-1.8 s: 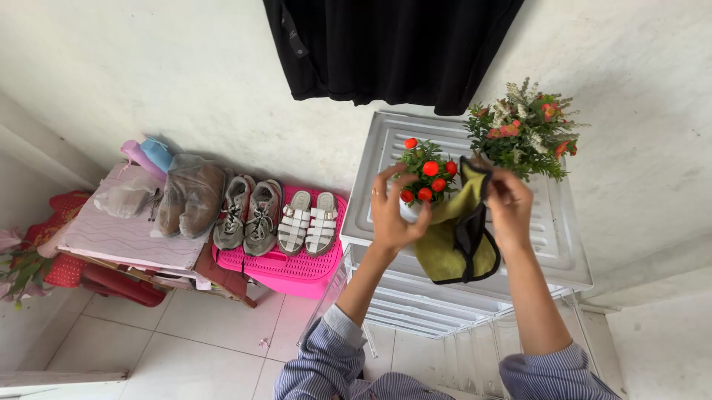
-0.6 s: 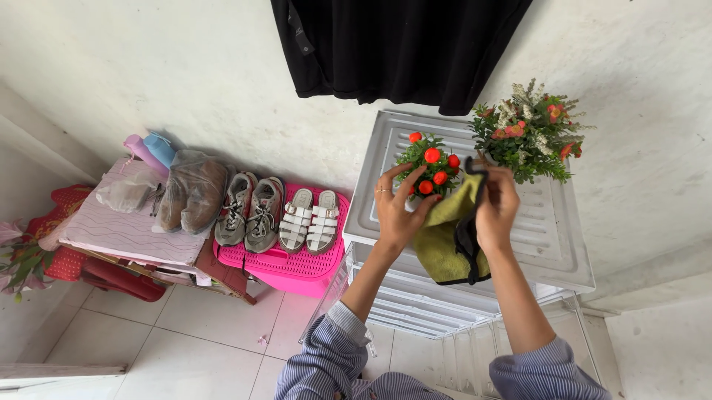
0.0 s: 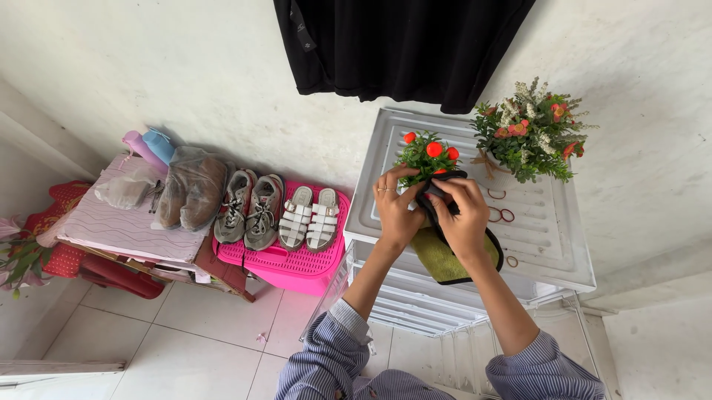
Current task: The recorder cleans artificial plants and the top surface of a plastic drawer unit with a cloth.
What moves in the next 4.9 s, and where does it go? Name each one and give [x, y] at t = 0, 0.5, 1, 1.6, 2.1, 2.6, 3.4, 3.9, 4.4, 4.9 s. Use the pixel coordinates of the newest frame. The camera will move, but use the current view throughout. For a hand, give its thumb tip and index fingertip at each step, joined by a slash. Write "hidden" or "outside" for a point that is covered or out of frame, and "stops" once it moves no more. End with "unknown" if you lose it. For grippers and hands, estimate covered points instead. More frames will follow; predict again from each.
small potted plant with orange berries: [427, 159] [426, 160] [426, 168] [430, 174] [349, 237] [43, 323] outside [103, 216] [134, 217] [117, 208]
green and dark gray cloth: [447, 239] [442, 238] [444, 236] [454, 244] [554, 237] stops
left hand: [419, 197]/[425, 184] [424, 195]/[427, 181] [437, 206]/[381, 149] [437, 197]/[382, 149] [380, 239]/[308, 189] [139, 304]/[20, 298] [74, 249]/[0, 232] [140, 232]/[102, 212] [166, 236]/[142, 213] [131, 215]/[108, 201]
right hand: [431, 193]/[437, 181] [455, 187]/[457, 183] [459, 215]/[467, 213] [473, 194]/[470, 173] [401, 211]/[389, 178] [163, 252]/[147, 242] [98, 217]/[91, 206] [171, 210]/[166, 208] [190, 218]/[187, 215] [207, 203]/[213, 196]

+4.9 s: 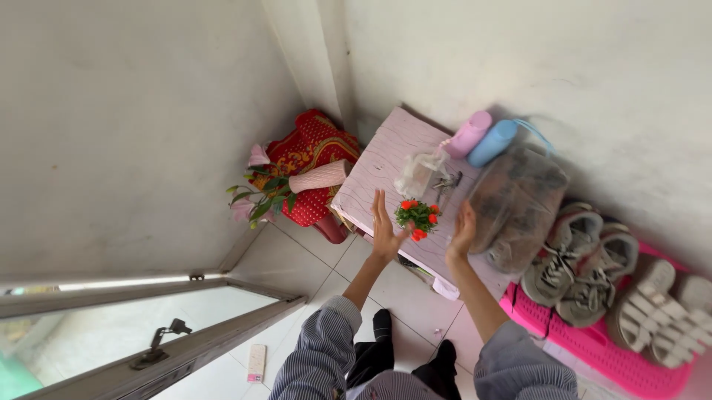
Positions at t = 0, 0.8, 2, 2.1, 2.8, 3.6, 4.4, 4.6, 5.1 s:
left hand: [416, 224]/[381, 190] outside outside outside outside outside outside outside outside
right hand: [471, 213]/[468, 200] outside outside outside outside outside outside outside outside

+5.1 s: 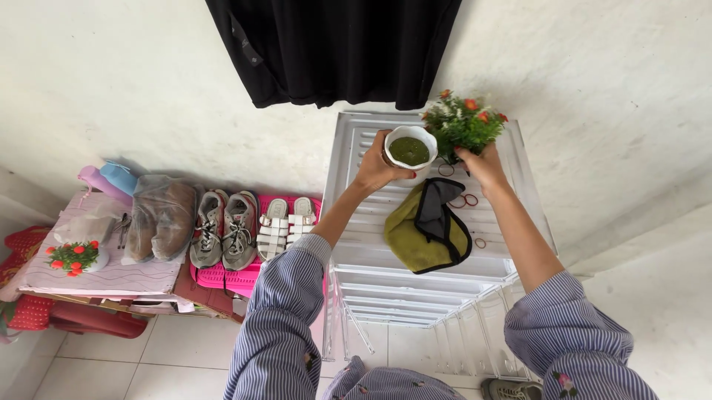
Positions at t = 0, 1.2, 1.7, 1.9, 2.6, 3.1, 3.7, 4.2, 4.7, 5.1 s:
green and dark gray cloth: [428, 227] [458, 186] [427, 193] [427, 201] [435, 215] [433, 209] [431, 206] [440, 211] [453, 203] [442, 211]
artificial bouquet with orange and white flowers: [462, 124] [443, 128] stops
white ribbed pot with twine bow: [409, 153] [395, 165] [394, 163] [397, 167] stops
left hand: [414, 176]/[399, 135] [397, 189]/[383, 146] [396, 187]/[383, 143] [397, 191]/[387, 148] [399, 197]/[393, 154] [400, 196]/[392, 152] [397, 194]/[387, 153] [398, 195]/[392, 150] [400, 201]/[395, 150] [404, 199]/[387, 150]
right hand: [457, 147]/[473, 134] [513, 121]/[510, 131] [441, 143]/[443, 143] [430, 157]/[436, 153] [424, 194]/[415, 194] [425, 189]/[420, 185] [425, 181]/[412, 167] [414, 203]/[411, 193] [418, 206]/[414, 194] [399, 203]/[398, 193]

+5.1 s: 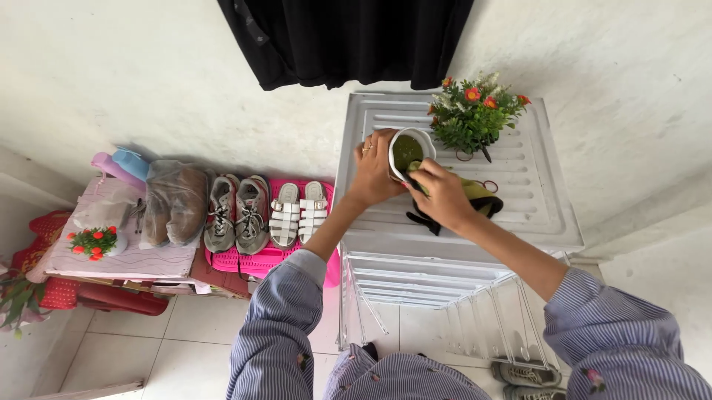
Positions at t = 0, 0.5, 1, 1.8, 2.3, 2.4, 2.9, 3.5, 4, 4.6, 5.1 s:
green and dark gray cloth: [458, 200] [456, 206] [425, 201] [442, 183] [441, 189] [444, 186] [443, 189] [457, 188] [458, 184] [446, 177] [453, 181]
white ribbed pot with twine bow: [411, 153] [411, 165] [400, 150] [403, 151] [406, 152] [409, 153] [408, 156] [393, 138] [395, 138] [385, 134] [391, 140]
left hand: [415, 183]/[396, 131] [414, 178]/[409, 137] [399, 165]/[389, 129] [412, 175]/[403, 125] [410, 176]/[400, 128] [409, 176]/[404, 128] [415, 177]/[403, 130] [396, 155]/[430, 152] [395, 128]/[379, 127] [399, 133]/[376, 129] [405, 142]/[386, 135]
right hand: [410, 188]/[408, 177] [403, 197]/[403, 192] [391, 163]/[390, 155] [428, 145]/[410, 140] [438, 162]/[426, 155] [428, 171]/[426, 165] [432, 165]/[426, 167] [467, 149]/[462, 153] [435, 162]/[429, 142] [389, 180]/[412, 141] [405, 155]/[421, 135]

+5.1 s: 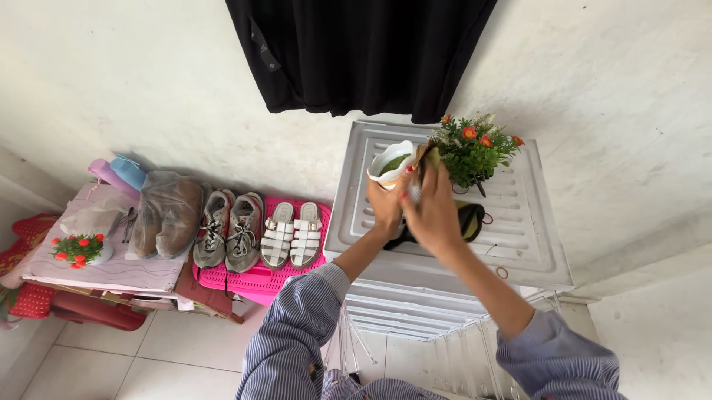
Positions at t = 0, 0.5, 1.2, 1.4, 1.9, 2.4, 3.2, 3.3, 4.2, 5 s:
green and dark gray cloth: [454, 211] [442, 219] [450, 217] [465, 216] [460, 226] [460, 230] [442, 239] [442, 239] [434, 246] [431, 239]
white ribbed pot with twine bow: [395, 167] [404, 178] [421, 161] [405, 169] [395, 200] [397, 199] [407, 204] [407, 204] [395, 194] [407, 188]
left hand: [408, 170]/[390, 161] [400, 176]/[390, 173] [416, 166]/[396, 136] [405, 169]/[389, 149] [390, 187]/[389, 175] [394, 190]/[386, 176] [400, 194]/[389, 176] [399, 194]/[389, 176] [374, 186]/[376, 172] [357, 194]/[374, 178]
right hand: [408, 184]/[425, 164] [423, 170]/[430, 169] [451, 159]/[450, 148] [411, 204]/[433, 160] [408, 231]/[411, 184] [399, 241]/[420, 185] [428, 200]/[417, 189] [432, 197]/[417, 188] [391, 234]/[412, 172] [398, 226]/[435, 169]

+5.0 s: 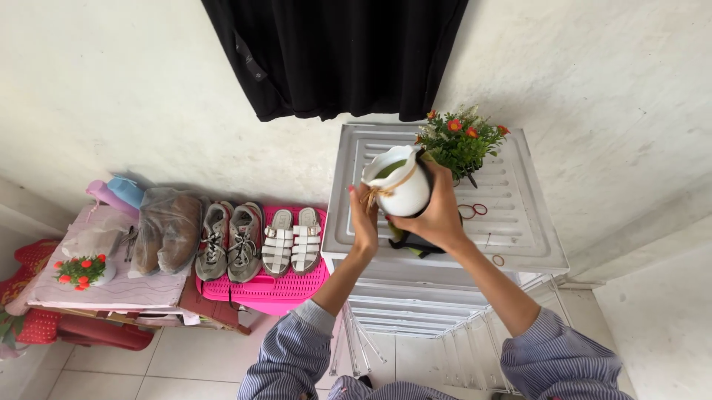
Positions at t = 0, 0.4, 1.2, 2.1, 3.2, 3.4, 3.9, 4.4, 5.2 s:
green and dark gray cloth: [423, 228] [434, 208] [427, 237] [436, 225] [461, 197] [460, 194] [458, 201] [483, 195] [487, 188]
artificial bouquet with orange and white flowers: [459, 142] [459, 142] [459, 142] [459, 142] [472, 110] [475, 110] [487, 116] [467, 116] [465, 115]
white ribbed pot with twine bow: [398, 182] [390, 181] [394, 186] [379, 178] [391, 161] stops
left hand: [349, 190]/[366, 175] [401, 185]/[395, 171] [380, 184]/[387, 177] [404, 186]/[365, 174] [469, 139]/[433, 140] [457, 142]/[433, 132] [470, 160]/[440, 126] [469, 162]/[433, 133] [463, 166]/[440, 133]
right hand: [390, 217]/[422, 160] [391, 218]/[419, 167] [393, 227]/[396, 194] [433, 207]/[432, 199] [466, 168]/[488, 139] [468, 170]/[500, 142] [472, 158]/[488, 143] [516, 173]/[545, 176] [467, 163]/[492, 150]

